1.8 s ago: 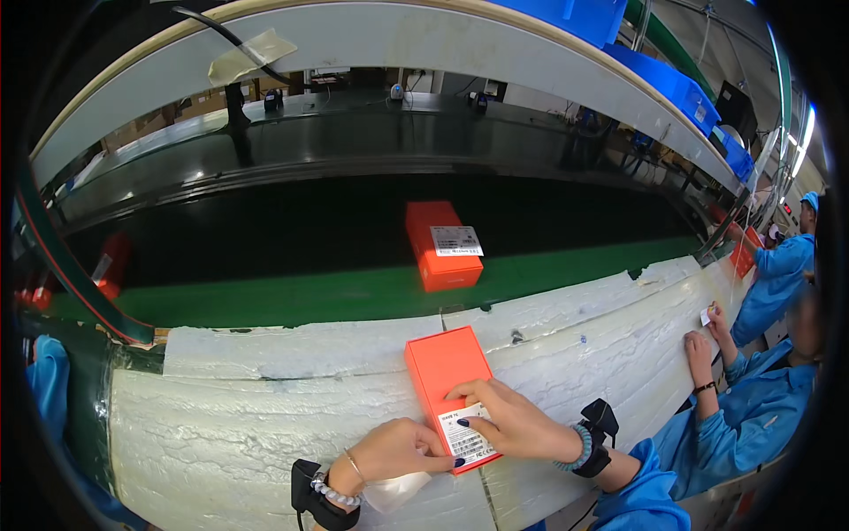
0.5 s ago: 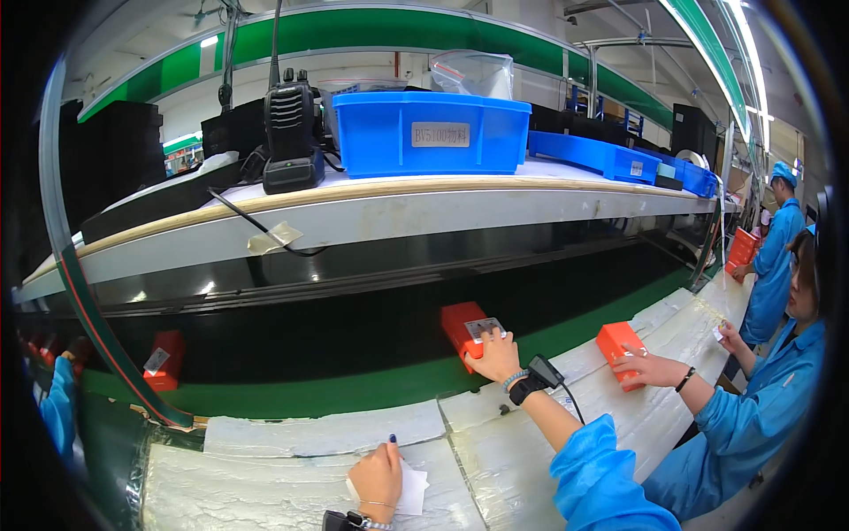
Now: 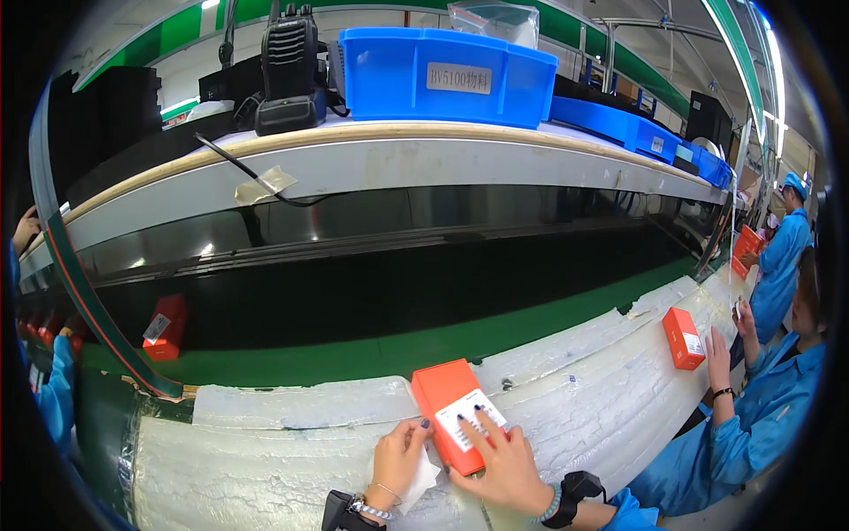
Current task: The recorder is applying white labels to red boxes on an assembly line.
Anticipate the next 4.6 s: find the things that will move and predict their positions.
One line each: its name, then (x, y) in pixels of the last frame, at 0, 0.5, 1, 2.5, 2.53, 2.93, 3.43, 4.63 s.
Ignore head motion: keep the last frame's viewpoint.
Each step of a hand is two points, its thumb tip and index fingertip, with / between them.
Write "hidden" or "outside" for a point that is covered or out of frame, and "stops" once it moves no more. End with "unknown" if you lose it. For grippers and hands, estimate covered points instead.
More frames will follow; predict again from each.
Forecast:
red box: (458, 414) (457, 414) (457, 414) (457, 414) (457, 414) (494, 415) (798, 319) (798, 319)
white barcode label: (471, 418) (435, 451) (489, 392) (468, 447) (467, 448) (578, 403) (672, 341) (672, 341)
bunch of white backing papers: (417, 481) (400, 482) (390, 457) (417, 498) (417, 497) (386, 469) (399, 472) hidden
left hand: (422, 427)/(424, 431) (415, 424)/(427, 422) (368, 407)/(378, 426) (450, 463)/(451, 469) (448, 460)/(448, 467) (375, 413)/(386, 444) (405, 416)/(398, 438) outside
right hand: (455, 472)/(465, 426) (440, 440)/(417, 416) (496, 398)/(486, 363) (470, 439)/(448, 414) (468, 442)/(447, 417) (486, 431)/(475, 420) (512, 389)/(498, 369) (425, 399)/(420, 380)

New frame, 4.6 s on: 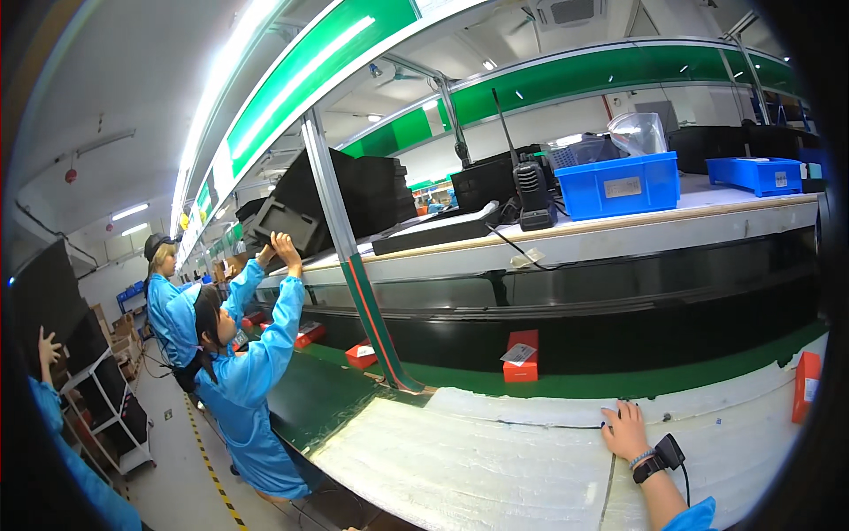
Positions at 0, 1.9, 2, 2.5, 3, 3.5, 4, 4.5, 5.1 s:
right hand: (604, 428)/(605, 413) outside outside outside outside (301, 504)/(300, 512) outside/(480, 530) (532, 490)/(531, 493) (537, 374)/(543, 382)

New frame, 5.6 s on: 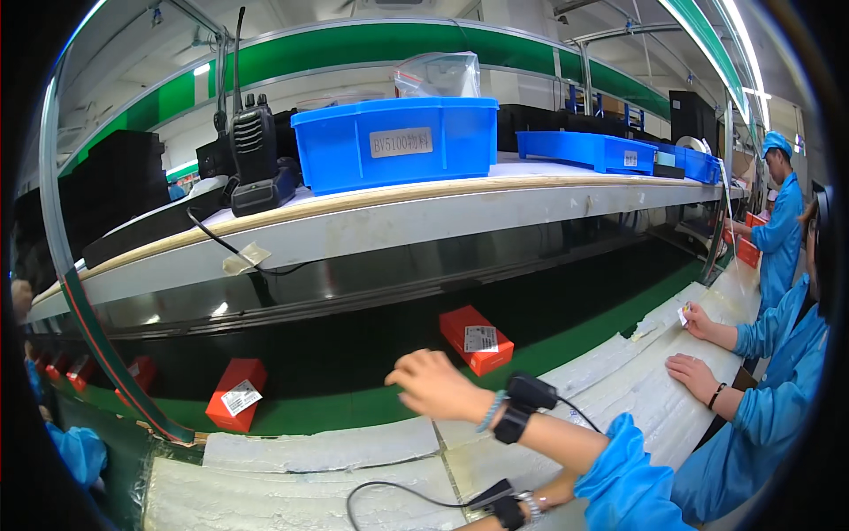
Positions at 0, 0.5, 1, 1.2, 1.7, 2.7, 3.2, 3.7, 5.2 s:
red box: (475, 340) (489, 334) (454, 416) (441, 465) (430, 470) stops
red box: (237, 394) (237, 394) (237, 394) (237, 394) (237, 394) (237, 394) (237, 394) (237, 394) (403, 367)
white barcode label: (480, 339) (495, 330) (465, 411) (455, 471) (406, 499) (427, 468) (440, 484) (442, 487) hidden
white barcode label: (240, 397) (240, 397) (240, 397) (240, 397) (240, 397) (240, 397) (240, 397) (240, 397) (421, 364)
left hand: (599, 474)/(603, 473) (463, 500)/(473, 498) (429, 489)/(440, 481) (434, 496)/(436, 491) (418, 506)/(414, 500) (358, 492)/(351, 489) outside/(442, 530) outside/(445, 528) (404, 511)/(401, 494)
right hand: (405, 394)/(394, 379) (496, 368)/(508, 336) (472, 450)/(489, 402) (461, 515)/(481, 463) (435, 508)/(421, 481) (461, 459)/(445, 442) (458, 482)/(431, 459) (456, 480)/(431, 461) (396, 390)/(422, 365)

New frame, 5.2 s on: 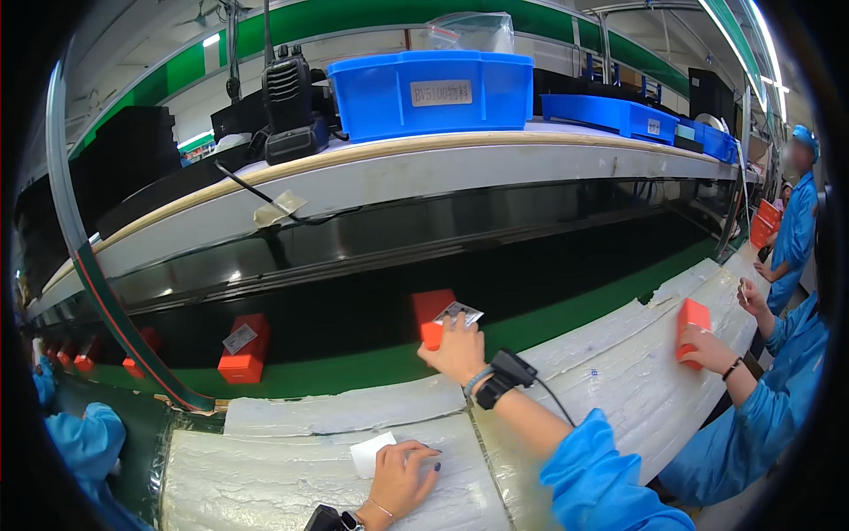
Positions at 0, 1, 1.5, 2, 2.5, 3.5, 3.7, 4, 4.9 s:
red box: (436, 320) (465, 432) (454, 429) (454, 429) (454, 429) (454, 429) (447, 433) (501, 420) (711, 338)
red box: (244, 348) (244, 348) (244, 348) (244, 348) (244, 348) (244, 348) (244, 348) (244, 348) (397, 323)
white barcode label: (458, 316) (479, 437) (454, 478) (423, 454) (472, 445) (467, 460) (460, 470) hidden hidden
white barcode label: (239, 339) (239, 339) (239, 339) (239, 339) (239, 339) (239, 339) (239, 339) (239, 339) (378, 320)
left hand: (434, 470)/(433, 452) (443, 471)/(440, 464) (445, 482)/(439, 472) (363, 451)/(361, 446) (390, 453)/(387, 448) (433, 496)/(463, 485) (424, 486)/(446, 475) (402, 465)/(408, 453) (411, 465)/(419, 450)
right hand: (424, 347)/(449, 321) (463, 503)/(468, 451) (451, 466)/(424, 452) (459, 461)/(434, 453) (483, 430)/(457, 398) (474, 451)/(452, 430) (463, 462)/(452, 438) (503, 438)/(498, 426) (389, 352)/(409, 322)

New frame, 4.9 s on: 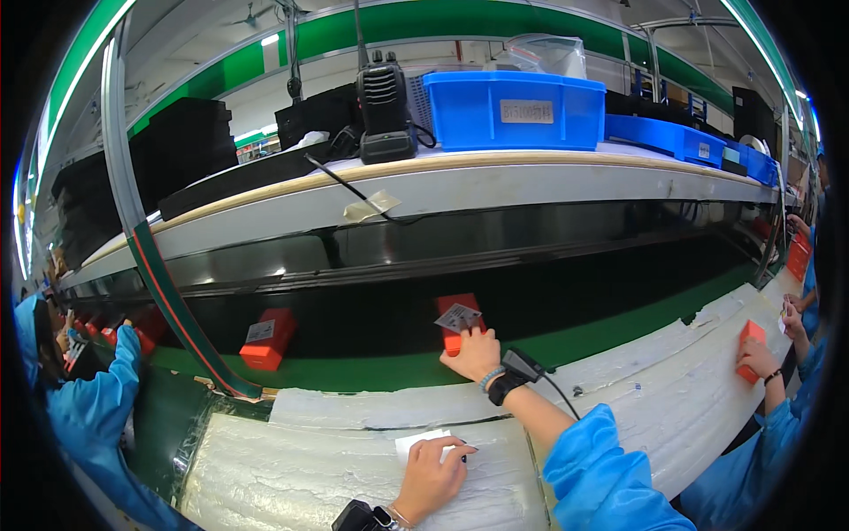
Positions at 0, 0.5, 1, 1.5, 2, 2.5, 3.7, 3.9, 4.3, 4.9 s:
red box: (462, 325) (504, 437) (510, 442) stops
white barcode label: (458, 319) (502, 423) (510, 411) (477, 461) (434, 440) (421, 437) (524, 414) (527, 428) (532, 437) (526, 440)
left hand: (459, 463)/(469, 449) (461, 463)/(464, 450) (455, 459)/(459, 452) (470, 481)/(467, 479) (398, 444)/(412, 430) (392, 440)/(399, 438) (437, 458)/(441, 448) (460, 481)/(471, 470) (484, 513)/(504, 496) (485, 512)/(503, 496)
right hand: (444, 355)/(466, 328) (503, 492)/(516, 439) (531, 435)/(514, 423) (484, 472)/(454, 451) (513, 462)/(487, 429) (513, 478)/(489, 459) (538, 428)/(524, 399) (535, 444)/(520, 419) (537, 450)/(523, 427) (536, 449)/(522, 430)

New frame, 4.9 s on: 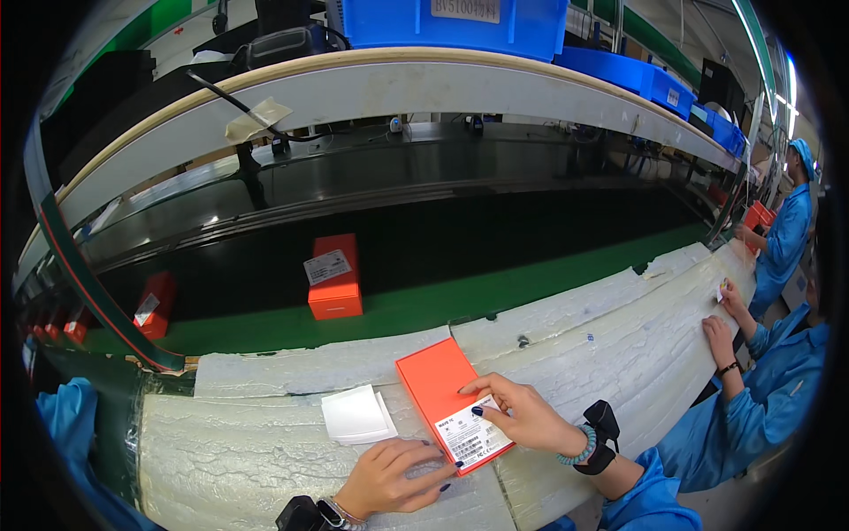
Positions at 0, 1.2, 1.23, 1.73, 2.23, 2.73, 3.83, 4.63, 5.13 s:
red box: (454, 405) (578, 345) (597, 336) (730, 327) stops
red box: (334, 276) (334, 276) (334, 276) (404, 259) (410, 367) (440, 408) stops
white barcode label: (326, 267) (326, 267) (326, 267) (393, 253) (381, 385) (416, 460) (416, 469) (454, 443) (445, 451)
left hand: (435, 484)/(453, 468) (396, 438)/(398, 427) (399, 439)/(401, 428) (405, 438)/(407, 426) (396, 428)/(399, 419) (413, 442)/(407, 434) (367, 416)/(364, 409) (431, 488)/(447, 467) (433, 485)/(449, 470)
right hand: (485, 412)/(466, 389) (554, 368)/(547, 352) (574, 352)/(568, 335) (384, 299)/(406, 266) (421, 416)/(429, 362) (447, 448)/(423, 414) (474, 399)/(431, 367) (461, 420)/(433, 396) (453, 438)/(423, 415)

